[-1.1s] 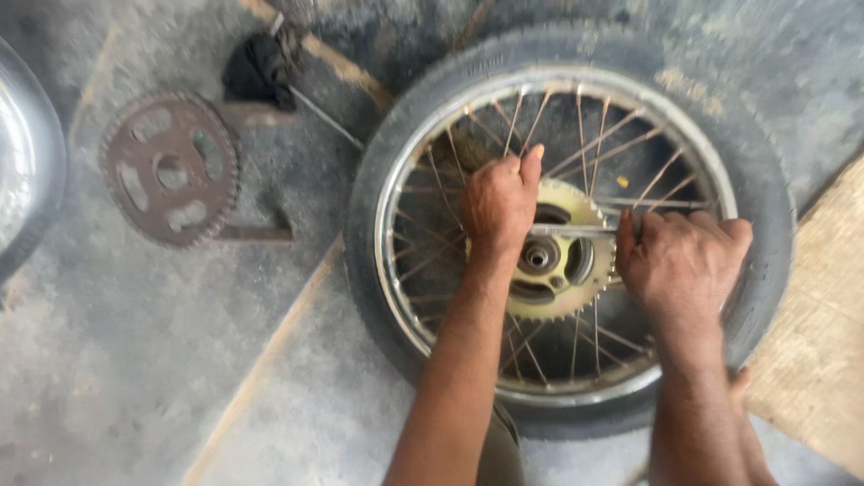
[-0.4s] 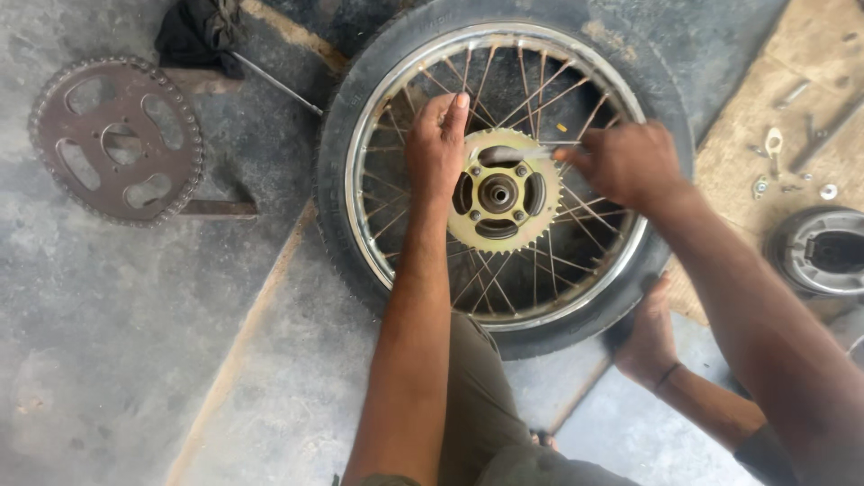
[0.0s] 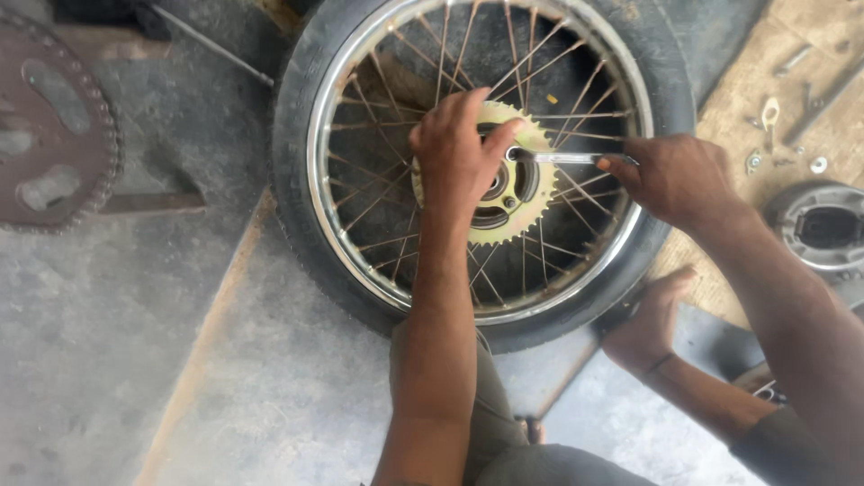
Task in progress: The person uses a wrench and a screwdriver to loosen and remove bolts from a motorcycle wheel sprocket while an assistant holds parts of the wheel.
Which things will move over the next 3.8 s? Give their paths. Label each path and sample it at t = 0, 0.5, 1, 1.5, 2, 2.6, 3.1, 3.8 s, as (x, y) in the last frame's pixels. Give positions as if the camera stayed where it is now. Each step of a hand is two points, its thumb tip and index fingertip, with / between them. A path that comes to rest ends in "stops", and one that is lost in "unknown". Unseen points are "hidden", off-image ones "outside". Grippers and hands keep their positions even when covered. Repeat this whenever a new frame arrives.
steel ring wrench: (589, 159) (591, 177) (594, 170) (586, 209) (542, 240) (523, 256) (509, 253) (555, 246)
left hand: (514, 133)/(482, 98) (512, 157)/(491, 95) (526, 146)/(481, 92) (491, 153)/(470, 117) (494, 162)/(477, 119) (493, 167)/(488, 126) (518, 149)/(508, 107) (493, 163)/(484, 115)
right hand: (601, 171)/(631, 171) (604, 180)/(641, 209) (604, 169)/(634, 195) (598, 200)/(624, 249) (549, 243)/(547, 287) (542, 262)/(536, 303) (516, 253)/(496, 290) (566, 239)/(565, 290)

